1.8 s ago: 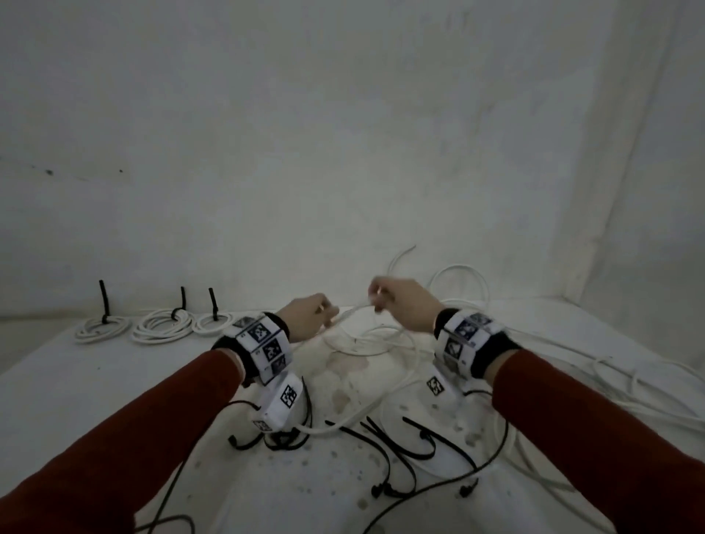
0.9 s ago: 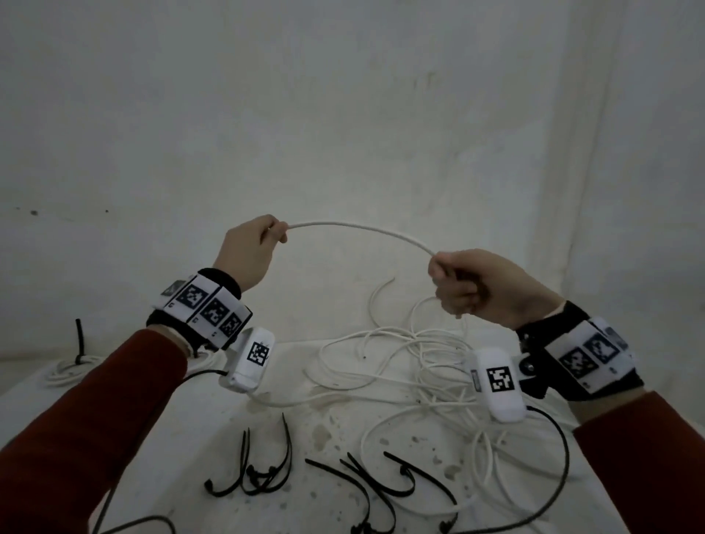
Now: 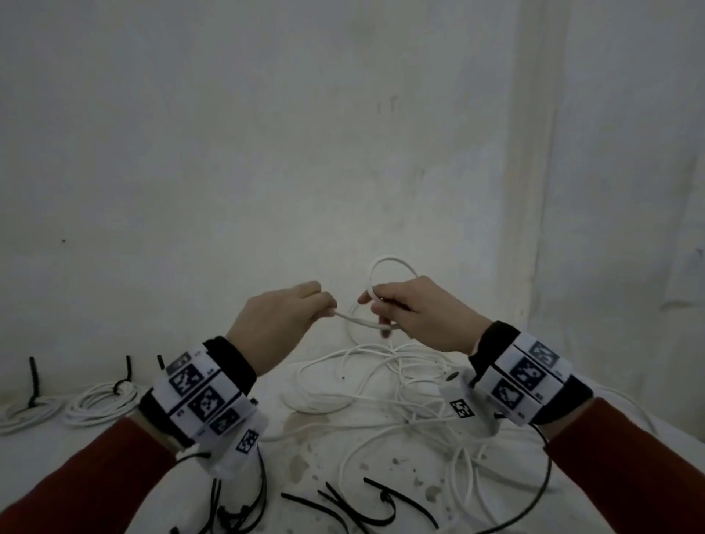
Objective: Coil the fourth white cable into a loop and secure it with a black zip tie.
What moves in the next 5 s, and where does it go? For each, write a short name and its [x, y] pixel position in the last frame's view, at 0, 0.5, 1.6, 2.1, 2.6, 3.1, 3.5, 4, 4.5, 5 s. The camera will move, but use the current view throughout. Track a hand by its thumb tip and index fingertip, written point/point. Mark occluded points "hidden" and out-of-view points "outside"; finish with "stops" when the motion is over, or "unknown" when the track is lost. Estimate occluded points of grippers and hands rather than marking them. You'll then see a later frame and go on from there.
short white cable: [369, 319] [384, 293] [498, 162] [466, 213] [398, 261] [434, 234] [408, 282] [329, 301] [321, 323] [307, 325]
left hand: [335, 310]/[328, 311] [356, 272]/[349, 278] [373, 241]/[382, 251] [394, 259]/[391, 261] [334, 233]/[335, 237] [310, 320]/[341, 283] [305, 358]/[326, 346] [282, 301]/[289, 301] [301, 289]/[309, 289] [291, 291]/[291, 320]
right hand: [374, 302]/[363, 309] [404, 304]/[456, 315] [569, 136]/[557, 136] [450, 183]/[443, 200] [412, 232]/[417, 285] [474, 205]/[471, 229] [433, 222]/[424, 232] [320, 303]/[323, 339] [338, 263]/[349, 331] [330, 270]/[314, 321]

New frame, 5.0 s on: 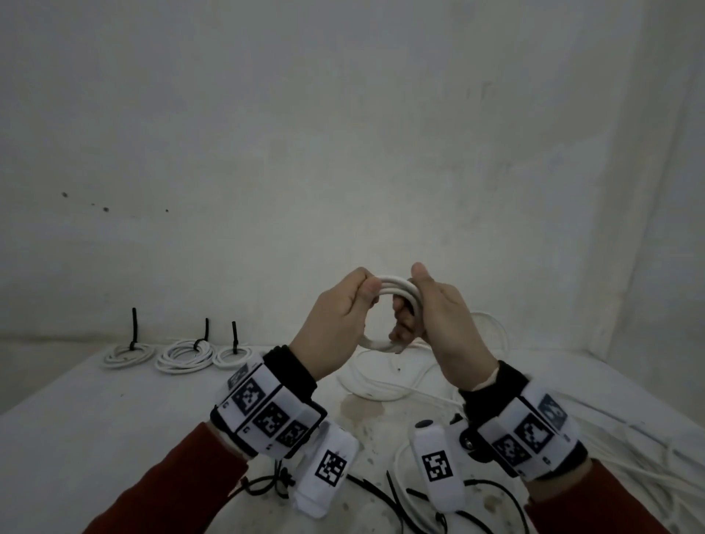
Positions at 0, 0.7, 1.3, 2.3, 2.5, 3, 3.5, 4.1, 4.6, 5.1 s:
short white cable: [389, 313] [328, 389] [278, 398] [337, 364] [348, 366] [350, 379] [352, 389] [351, 390] [353, 390] [345, 389]
black zip tie: hidden hidden outside [327, 358] [332, 335] [347, 328] [338, 334] [338, 337] [333, 336] [330, 335]
left hand: [377, 277]/[375, 306] [305, 349]/[312, 376] [256, 362]/[262, 386] [310, 327]/[327, 355] [330, 330]/[351, 347] [353, 346]/[356, 361] [342, 336]/[345, 375] [346, 342]/[343, 375] [341, 343]/[349, 370] [341, 342]/[336, 371]
right hand: [415, 261]/[396, 310] [356, 356]/[343, 386] outside [352, 361]/[355, 356] [360, 339]/[362, 331] [366, 323]/[369, 327] [361, 341]/[359, 330] [360, 340]/[355, 331] [364, 329]/[356, 327] [350, 342]/[380, 306]

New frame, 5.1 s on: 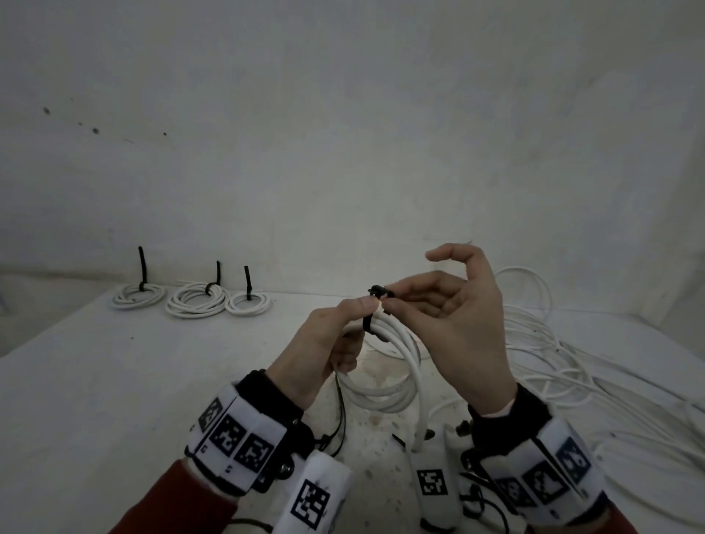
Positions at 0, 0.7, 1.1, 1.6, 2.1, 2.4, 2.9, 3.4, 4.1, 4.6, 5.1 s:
short white cable: [380, 363] [343, 307] [329, 310] [323, 312] [328, 317] [334, 321] [348, 332] [346, 324] [333, 311] [298, 303] [295, 304]
black zip tie: [374, 304] [367, 283] [346, 290] [330, 294] [325, 275] [325, 273] [340, 282] [319, 259] [341, 262] [296, 271] [295, 275]
left hand: [376, 305]/[368, 340] [366, 295]/[357, 283] [341, 280]/[343, 288] [326, 268]/[330, 296] [324, 269]/[336, 290] [328, 268]/[342, 293] [340, 278]/[351, 304] [331, 270]/[348, 297] [296, 304]/[308, 299] [273, 311]/[274, 312] [268, 306]/[267, 308]
right hand: [385, 303]/[428, 259] [385, 294]/[372, 330] [355, 324]/[351, 349] [339, 323]/[326, 349] [361, 338]/[372, 336] [339, 343]/[367, 336] [363, 315]/[397, 296] [373, 323]/[364, 314] [357, 313]/[357, 315] [312, 292]/[315, 306] [311, 305]/[315, 304]

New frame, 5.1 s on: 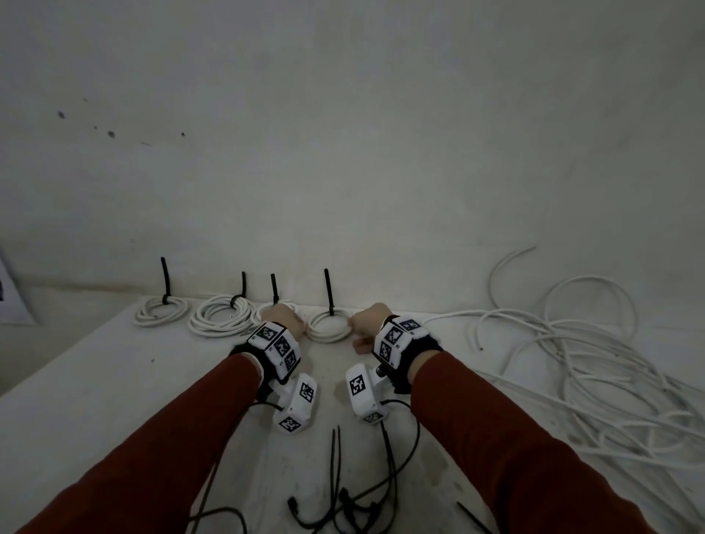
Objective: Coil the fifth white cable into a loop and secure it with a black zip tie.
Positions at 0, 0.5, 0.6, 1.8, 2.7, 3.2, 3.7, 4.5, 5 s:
short white cable: [329, 326] hidden hidden [341, 342] stops
long white cable: [474, 315] [467, 323] [488, 320] [528, 171] [526, 119] [417, 147] [507, 70] [478, 126] [472, 170]
black zip tie: [329, 293] [357, 326] stops
left hand: [298, 322]/[297, 324] [357, 319]/[351, 330] [401, 328]/[394, 332] [421, 130]/[425, 157] [545, 69]/[523, 100] outside/[287, 11] [334, 94]/[304, 118] [417, 49]/[403, 65] [333, 27]/[322, 49]
right hand: [346, 322]/[349, 319] [476, 329]/[475, 333] [506, 346]/[509, 349] [646, 276]/[676, 325] [553, 117]/[564, 151] [624, 220]/[620, 256] outside [596, 167]/[579, 205] [651, 301]/[645, 328]

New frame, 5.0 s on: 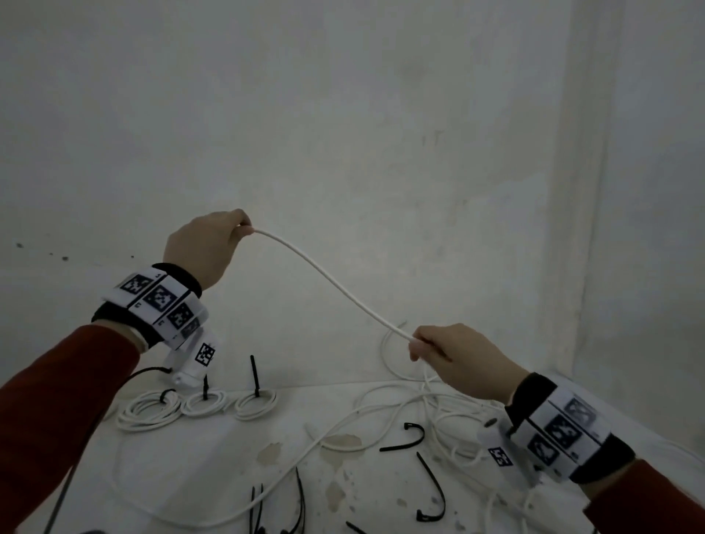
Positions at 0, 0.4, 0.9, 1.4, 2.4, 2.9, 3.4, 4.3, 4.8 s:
long white cable: [333, 280] [394, 248] [418, 319] [384, 329] [526, 234] [477, 275] [465, 298] [507, 242] [496, 248]
left hand: [245, 219]/[241, 225] [297, 289]/[300, 293] [326, 394]/[353, 384] [345, 296]/[351, 295] [411, 308]/[417, 312] [401, 299]/[408, 296] [410, 261]/[442, 241] [424, 313]/[457, 292] [453, 287]/[444, 286]
right hand: [411, 343]/[416, 359] [496, 239]/[479, 217] [407, 273]/[396, 275] [391, 329]/[385, 365] [581, 189]/[572, 174] [446, 289]/[443, 303] [478, 258]/[498, 308] [540, 192]/[531, 207] [457, 254]/[462, 270]

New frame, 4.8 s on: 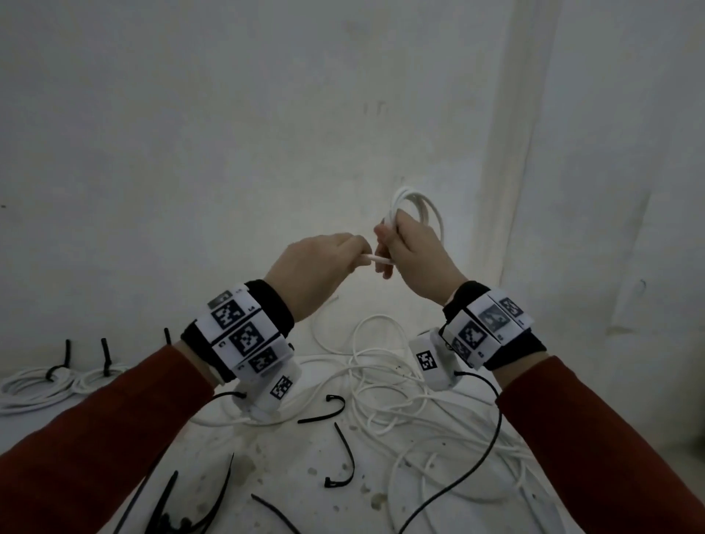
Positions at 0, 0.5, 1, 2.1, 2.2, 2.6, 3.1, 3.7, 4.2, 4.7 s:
long white cable: [414, 220] [400, 267] [381, 241] [541, 171] [538, 172] [455, 210] [403, 276] [451, 224] [427, 252] [438, 214]
left hand: [368, 257]/[362, 257] [379, 232]/[382, 228] [372, 195]/[374, 229] [353, 270]/[357, 276] [368, 284]/[373, 287] [360, 267]/[367, 269] [365, 242]/[377, 234] [314, 256]/[319, 260] [253, 202]/[267, 202] [253, 312]/[292, 280]
right hand: [379, 225]/[382, 242] [416, 212]/[428, 270] [423, 192]/[399, 243] [601, 166]/[593, 186] [591, 154]/[578, 167] [419, 228]/[425, 241] [437, 223]/[436, 286] [498, 192]/[483, 234] [466, 209]/[473, 257] [489, 199]/[476, 217]

